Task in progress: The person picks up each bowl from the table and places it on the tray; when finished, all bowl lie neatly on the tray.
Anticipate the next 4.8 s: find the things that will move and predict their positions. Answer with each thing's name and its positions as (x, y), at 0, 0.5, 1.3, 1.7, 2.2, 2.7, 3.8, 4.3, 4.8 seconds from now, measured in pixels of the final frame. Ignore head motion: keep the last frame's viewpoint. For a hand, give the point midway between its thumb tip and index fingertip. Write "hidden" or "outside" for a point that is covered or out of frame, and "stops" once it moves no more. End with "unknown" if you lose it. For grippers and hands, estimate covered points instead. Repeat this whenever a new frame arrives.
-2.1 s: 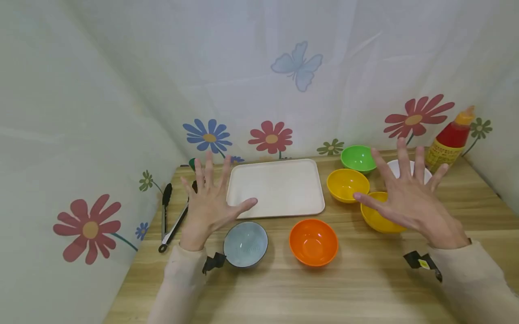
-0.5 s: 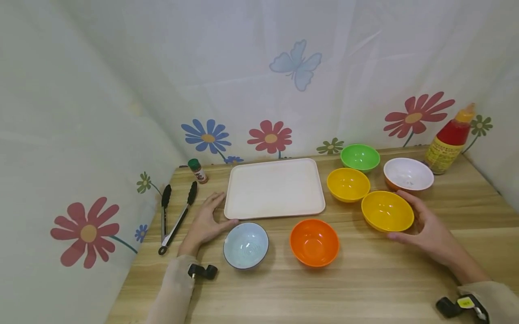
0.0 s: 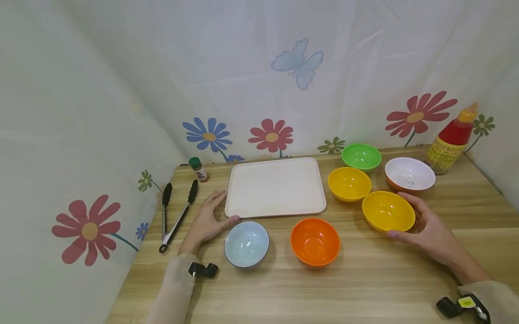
yellow plastic bowl: (388, 212) (390, 208) (359, 176) (336, 164) (312, 154) (286, 145) (245, 145) (244, 157) (244, 165)
right hand: (385, 209) (385, 204) (356, 175) (334, 162) (312, 153) (285, 145) (246, 145) (244, 155) (245, 163)

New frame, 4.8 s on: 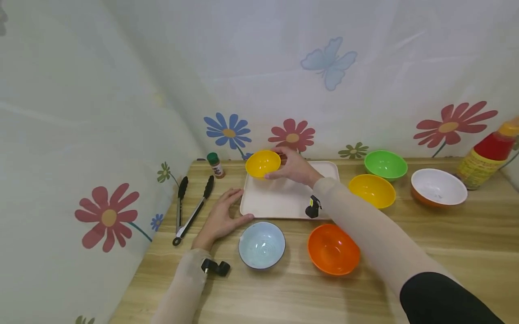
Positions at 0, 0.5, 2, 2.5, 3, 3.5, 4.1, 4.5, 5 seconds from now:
right hand: (263, 162) (259, 167) (272, 144) (290, 131) (314, 144) (337, 182) (337, 226) (332, 241) (331, 243)

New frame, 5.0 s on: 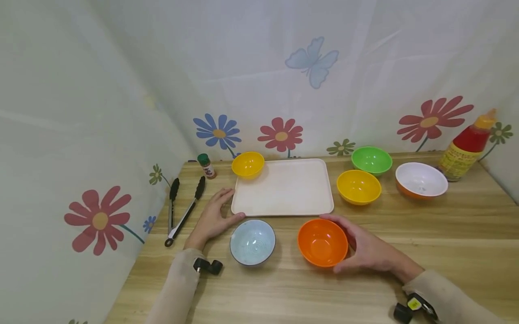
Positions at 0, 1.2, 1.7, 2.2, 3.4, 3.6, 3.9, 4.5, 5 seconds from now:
orange plastic bowl: (323, 243) (315, 218) (303, 176) (289, 161) (282, 160) stops
right hand: (320, 238) (313, 212) (300, 175) (288, 160) (280, 159) (280, 161) (280, 161) (283, 161) (285, 155)

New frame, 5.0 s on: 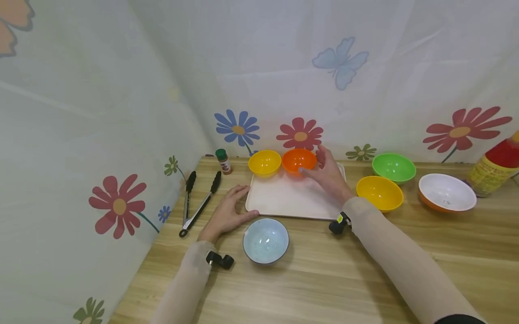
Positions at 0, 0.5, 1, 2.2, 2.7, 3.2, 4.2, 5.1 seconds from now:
white bowl with orange outside: (447, 193) (447, 193) (447, 193) (447, 193) (447, 193) (447, 193) (447, 192) (443, 172)
right hand: (303, 156) (313, 144) (339, 135) (463, 149) (469, 169) (454, 182) (443, 190) (436, 171)

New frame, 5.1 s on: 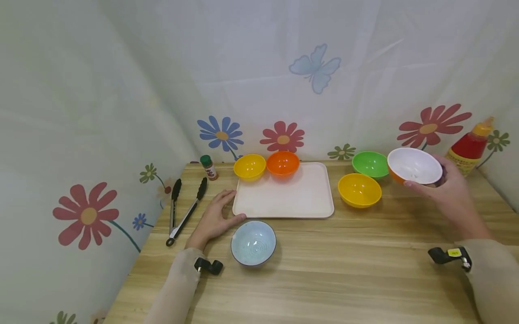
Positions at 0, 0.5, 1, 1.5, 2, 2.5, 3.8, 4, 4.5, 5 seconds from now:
white bowl with orange outside: (414, 167) (389, 157) (366, 153) (345, 152) (330, 153) (321, 154) (314, 162) stops
right hand: (409, 166) (384, 156) (362, 153) (342, 154) (328, 154) (319, 155) (313, 164) (312, 165) (320, 161) (338, 154)

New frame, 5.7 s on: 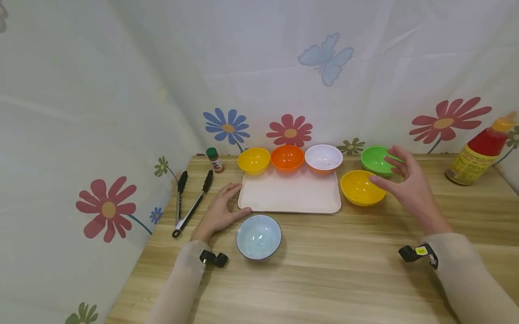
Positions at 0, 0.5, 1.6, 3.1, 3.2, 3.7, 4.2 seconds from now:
yellow plastic bowl: (362, 188) (362, 188) (364, 188) (336, 174) (330, 174) (306, 173) (283, 172)
right hand: (373, 159) (371, 173) (362, 186) (332, 173) (328, 173) (303, 171) (282, 170)

